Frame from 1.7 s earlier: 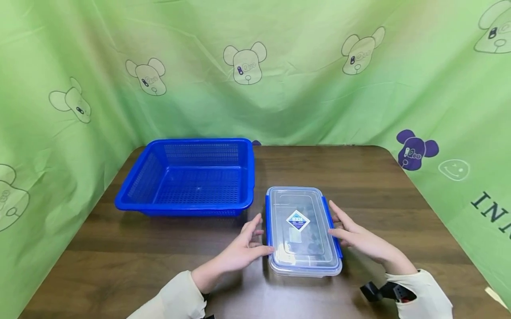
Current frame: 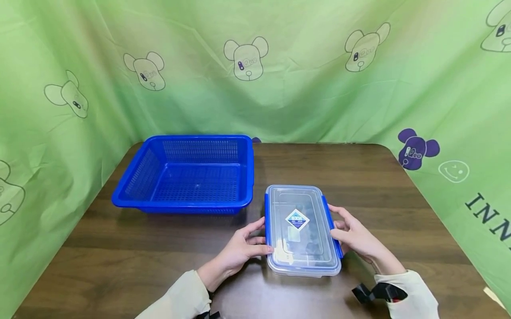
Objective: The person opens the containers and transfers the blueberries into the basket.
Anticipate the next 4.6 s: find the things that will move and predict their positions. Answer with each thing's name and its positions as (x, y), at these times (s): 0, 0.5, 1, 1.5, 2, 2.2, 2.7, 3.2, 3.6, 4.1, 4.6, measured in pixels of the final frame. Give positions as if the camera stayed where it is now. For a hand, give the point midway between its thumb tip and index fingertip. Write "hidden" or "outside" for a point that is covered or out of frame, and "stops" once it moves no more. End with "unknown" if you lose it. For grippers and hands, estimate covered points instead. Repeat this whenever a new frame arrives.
left hand: (283, 234) (284, 234) (283, 234) (284, 235) (285, 235) (286, 234) (284, 232) (284, 227) (286, 225) stops
right hand: (341, 219) (343, 222) (340, 222) (344, 222) (350, 223) (351, 225) (352, 223) (345, 225) stops

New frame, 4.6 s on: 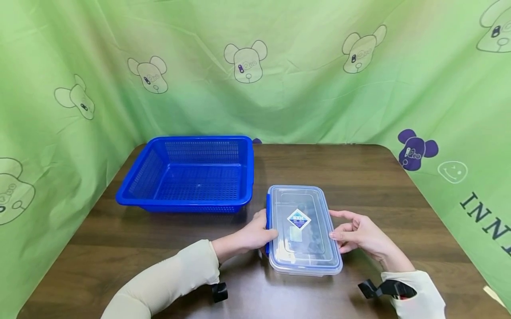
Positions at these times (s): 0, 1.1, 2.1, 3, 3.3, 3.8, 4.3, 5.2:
clear plastic lid with diamond label: (303, 226) (303, 226) (301, 227) (313, 220) (325, 213) (357, 200) (377, 200) (386, 218)
left hand: (287, 223) (281, 234) (281, 224) (291, 219) (304, 211) (334, 197) (357, 199) (376, 202)
right hand: (344, 224) (342, 226) (345, 226) (359, 219) (374, 212) (407, 202) (427, 201) (433, 221)

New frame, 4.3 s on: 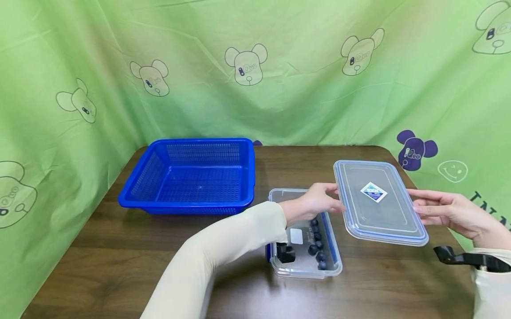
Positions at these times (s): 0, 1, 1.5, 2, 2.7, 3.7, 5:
clear plastic lid with diamond label: (378, 200) (387, 218) (384, 228) stops
blueberry: (312, 250) (312, 250) (312, 250) (312, 250) (312, 250) (312, 250) (312, 223)
left hand: (357, 199) (376, 201) (376, 215) (379, 207) (338, 176) (325, 250) (324, 223)
right hand: (427, 200) (433, 220) unknown

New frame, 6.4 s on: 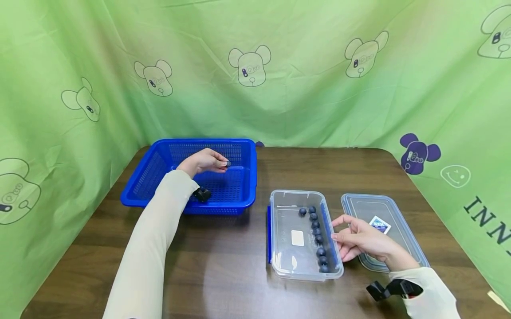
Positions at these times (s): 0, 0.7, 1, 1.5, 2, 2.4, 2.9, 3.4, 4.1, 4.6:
blueberry: (228, 164) (220, 179) (222, 182) (228, 186) stops
blueberry: (303, 212) (303, 212) (303, 212) (303, 212) (303, 212) (303, 212) (303, 212) (306, 212) (308, 223) (310, 227)
left hand: (241, 164) (236, 177) (238, 179) (246, 169) (271, 163) (296, 180) (315, 204) (317, 217) (321, 220) (322, 228)

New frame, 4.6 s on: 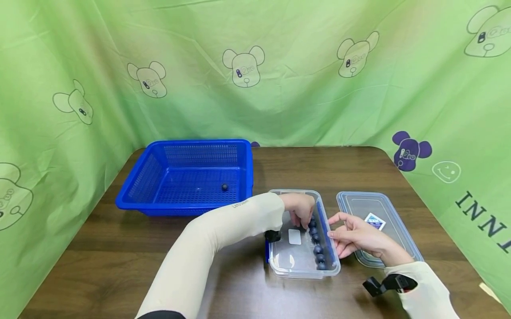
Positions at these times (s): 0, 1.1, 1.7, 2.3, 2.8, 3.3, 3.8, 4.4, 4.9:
blueberry: (306, 225) (306, 202) (273, 172) (239, 164) (226, 166) (220, 181) (222, 180) (238, 183) (238, 183)
left hand: (318, 226) (320, 202) (287, 171) (252, 163) (239, 166) (234, 180) (234, 178) (244, 154) (267, 153)

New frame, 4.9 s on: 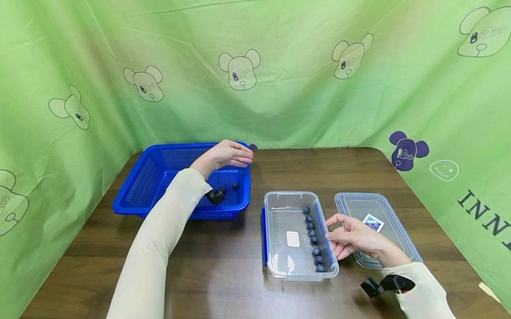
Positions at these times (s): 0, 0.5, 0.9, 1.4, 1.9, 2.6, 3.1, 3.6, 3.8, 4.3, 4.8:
blueberry: (319, 268) (319, 268) (319, 268) (319, 268) (319, 268) (320, 269) (327, 262) (322, 245) (314, 229) (284, 185) (251, 163)
left hand: (264, 155) (298, 187) (319, 229) (327, 255) (332, 266) (334, 272) (337, 263) (332, 246) (325, 230) (295, 185) (263, 163)

